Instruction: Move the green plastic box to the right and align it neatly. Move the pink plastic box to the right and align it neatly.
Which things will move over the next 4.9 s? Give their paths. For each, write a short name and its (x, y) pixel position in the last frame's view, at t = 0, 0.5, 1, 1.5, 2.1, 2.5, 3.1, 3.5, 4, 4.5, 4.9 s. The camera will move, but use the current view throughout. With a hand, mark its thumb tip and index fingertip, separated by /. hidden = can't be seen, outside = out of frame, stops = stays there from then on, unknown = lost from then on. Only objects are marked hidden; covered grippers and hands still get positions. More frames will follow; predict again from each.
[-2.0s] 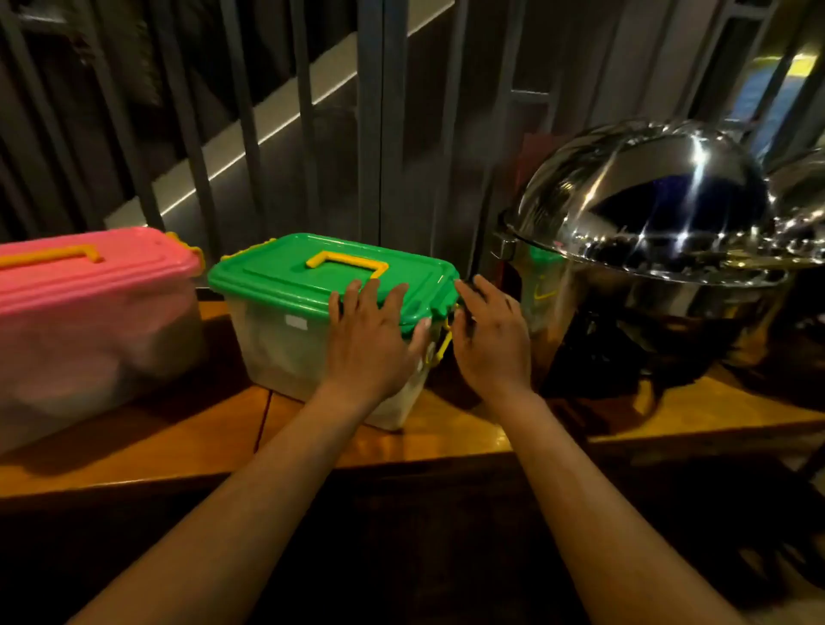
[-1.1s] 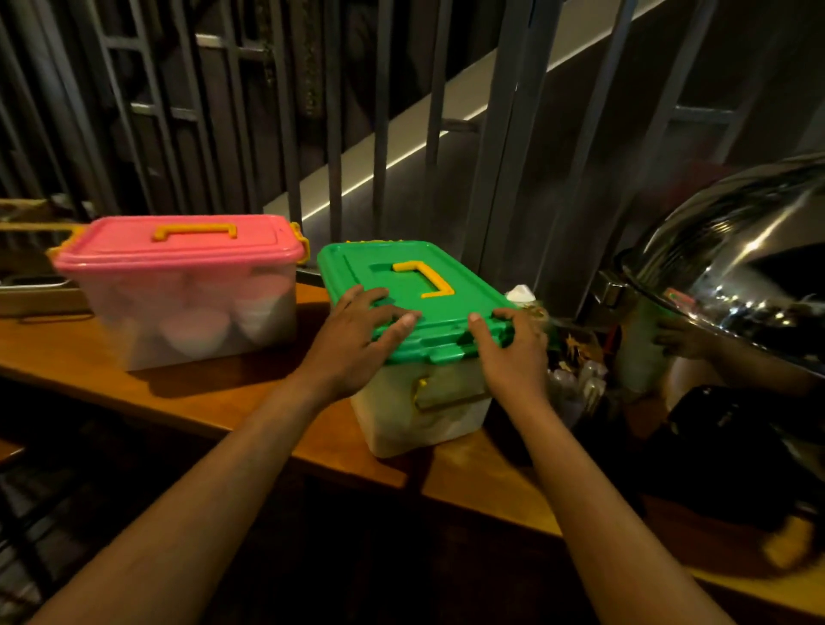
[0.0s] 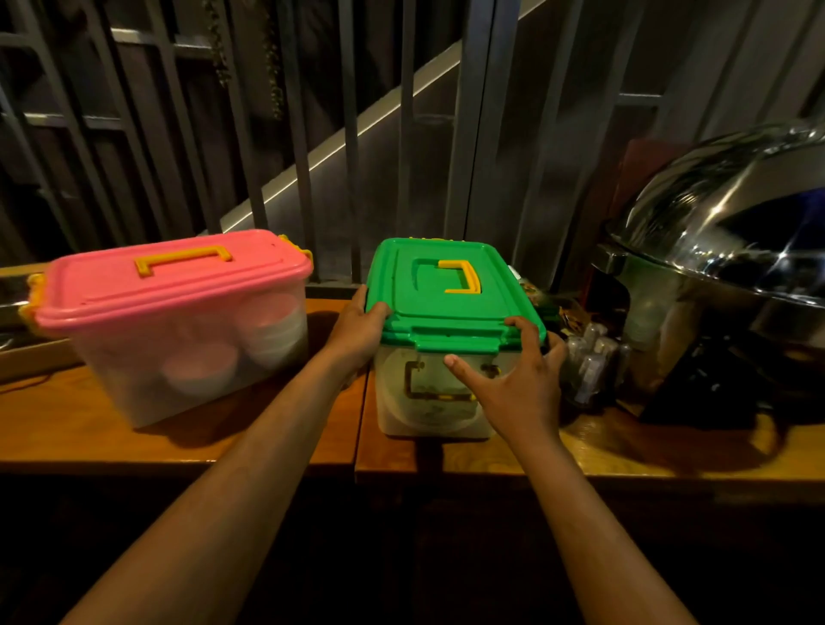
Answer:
plastic box with green lid: (447, 331) (443, 332) (465, 334) stops
plastic box with pink lid: (183, 320) (183, 320) (183, 320) (183, 320) (223, 309) (215, 319) (260, 325) (291, 326) (306, 323) (309, 323) (340, 324)
left hand: (384, 313)/(388, 291) (382, 304)/(377, 293) (276, 333)/(268, 311) (6, 327)/(1, 300) (29, 298)/(24, 255) (37, 292)/(62, 268) (125, 290)/(127, 293) (182, 299)/(169, 306) (201, 293)/(189, 297) (186, 292)/(173, 293) (16, 338)/(7, 309)
right hand: (451, 361)/(507, 320) (459, 365)/(521, 310) (352, 350)/(379, 297) (80, 331)/(108, 287) (18, 317)/(65, 294) (66, 327)/(102, 299) (205, 306)/(237, 310) (296, 325)/(311, 306) (308, 325)/(322, 306) (295, 311)/(311, 293) (123, 304)/(135, 283)

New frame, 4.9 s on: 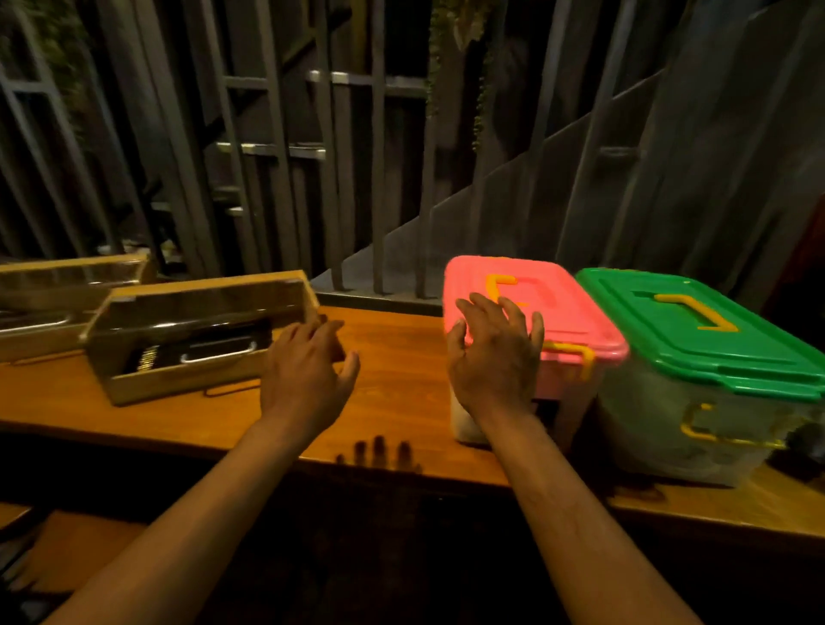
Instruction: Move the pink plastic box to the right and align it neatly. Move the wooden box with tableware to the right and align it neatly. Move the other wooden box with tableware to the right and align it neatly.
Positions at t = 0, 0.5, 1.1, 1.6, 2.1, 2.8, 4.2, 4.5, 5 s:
wooden box with chopsticks: (204, 335) (204, 335) (233, 327) (215, 335) (228, 345) (332, 352) (430, 362) stops
left hand: (349, 348)/(332, 321) (143, 352)/(132, 328) (122, 311)/(108, 295) (93, 311)/(73, 311) (124, 318)/(133, 323) (254, 334)/(246, 334) (113, 353)/(111, 331) outside outside
right hand: (448, 325)/(447, 305) (232, 345)/(238, 330) (174, 325)/(183, 308) (126, 337)/(172, 314) (153, 362)/(183, 320) (284, 377)/(316, 332) (182, 354)/(208, 326) outside/(23, 333) outside

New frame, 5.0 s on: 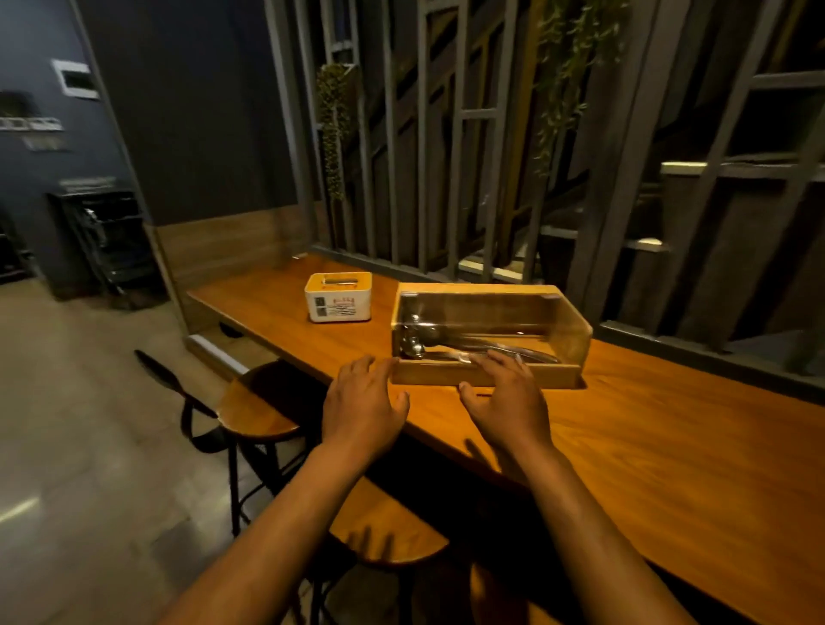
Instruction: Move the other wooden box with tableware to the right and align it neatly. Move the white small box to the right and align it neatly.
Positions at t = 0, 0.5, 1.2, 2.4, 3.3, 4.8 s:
wooden box with metal spoons: (490, 335) (495, 337) (478, 345) (712, 446) (817, 481) (817, 481)
left hand: (405, 383)/(391, 350) (351, 332)/(349, 313) (421, 317)/(416, 301) (710, 436)/(657, 400) (678, 415)/(652, 361) (313, 287)/(305, 268)
right hand: (455, 378)/(464, 349) (374, 324)/(407, 296) (436, 351)/(461, 330) (811, 531)/outside (803, 469)/(815, 431) (338, 297)/(353, 272)

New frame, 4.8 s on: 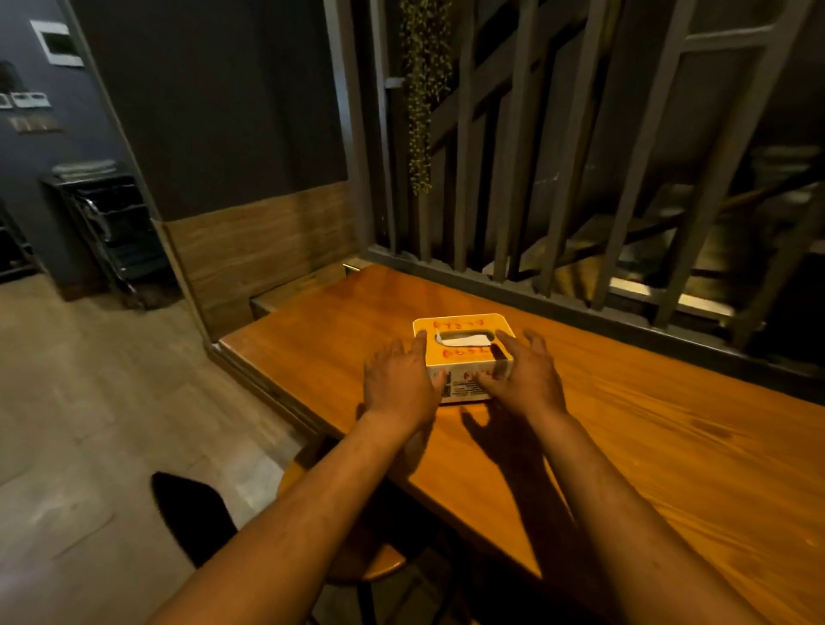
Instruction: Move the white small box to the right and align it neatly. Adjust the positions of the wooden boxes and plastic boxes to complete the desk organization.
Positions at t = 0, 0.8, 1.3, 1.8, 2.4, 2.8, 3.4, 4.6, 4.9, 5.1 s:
small white tissue box with yellow top: (464, 356) (575, 419) outside outside outside outside outside outside stops
left hand: (446, 366)/(422, 327) (555, 439)/(535, 380) outside outside outside outside outside unknown
right hand: (482, 376)/(499, 329) (606, 470)/(640, 419) outside outside outside outside outside unknown

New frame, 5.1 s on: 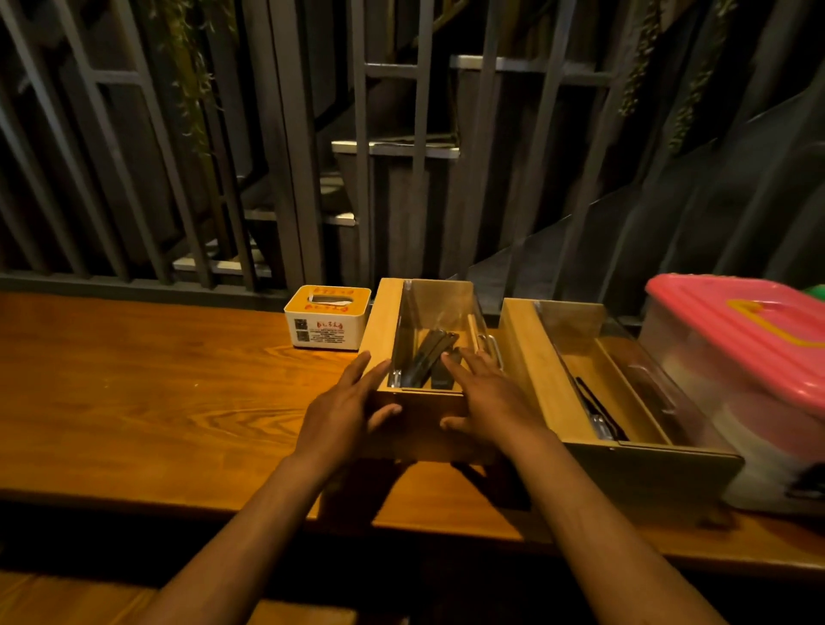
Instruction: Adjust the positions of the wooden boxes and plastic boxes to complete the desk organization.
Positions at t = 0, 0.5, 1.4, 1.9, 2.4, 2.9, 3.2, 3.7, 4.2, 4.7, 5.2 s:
plastic box with pink lid: (745, 380) (745, 380) (745, 380) (745, 380) (745, 380) (745, 380) (745, 380) (745, 380) (693, 373) (688, 348) (705, 337)
wooden box with chopsticks: (608, 406) (608, 406) (576, 399) (562, 380) (560, 358) (569, 359) (575, 366) stops
wooden box with metal spoons: (429, 361) (424, 351) (406, 345) stops
left hand: (398, 403)/(386, 356) (392, 383)/(382, 340) (610, 453)/(586, 396) (588, 435)/(581, 390) (568, 396)/(562, 359) (569, 397)/(564, 357) (623, 413)/(630, 368) outside outside outside/(776, 326) (819, 334)/(773, 309)
right hand: (444, 418)/(444, 348) (436, 400)/(439, 334) (655, 498)/(644, 397) (635, 453)/(631, 383) (608, 415)/(607, 355) (611, 421)/(606, 354) (676, 383)/(666, 341) outside outside outside/(813, 313) (801, 364)/(790, 301)

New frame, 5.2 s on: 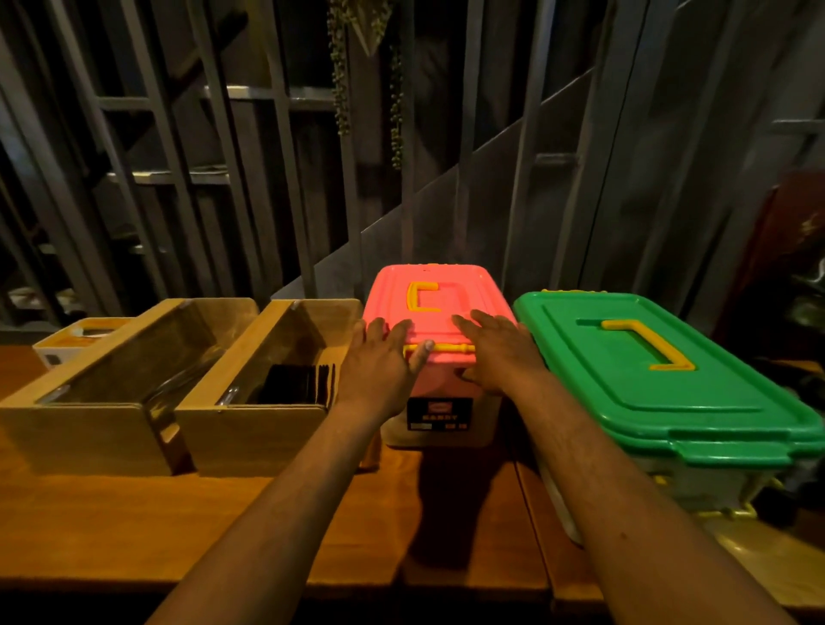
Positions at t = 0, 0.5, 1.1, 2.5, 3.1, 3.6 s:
plastic box with green lid: (657, 399) (657, 399) (600, 396) (556, 351) stops
left hand: (426, 344)/(410, 320) (438, 367)/(427, 342) (692, 444)/(646, 399) (616, 348)/(577, 326) stops
right hand: (459, 372)/(455, 310) (477, 364)/(490, 310) (726, 433)/(698, 388) (634, 379)/(628, 322) (630, 374)/(625, 317) (636, 378)/(630, 318)

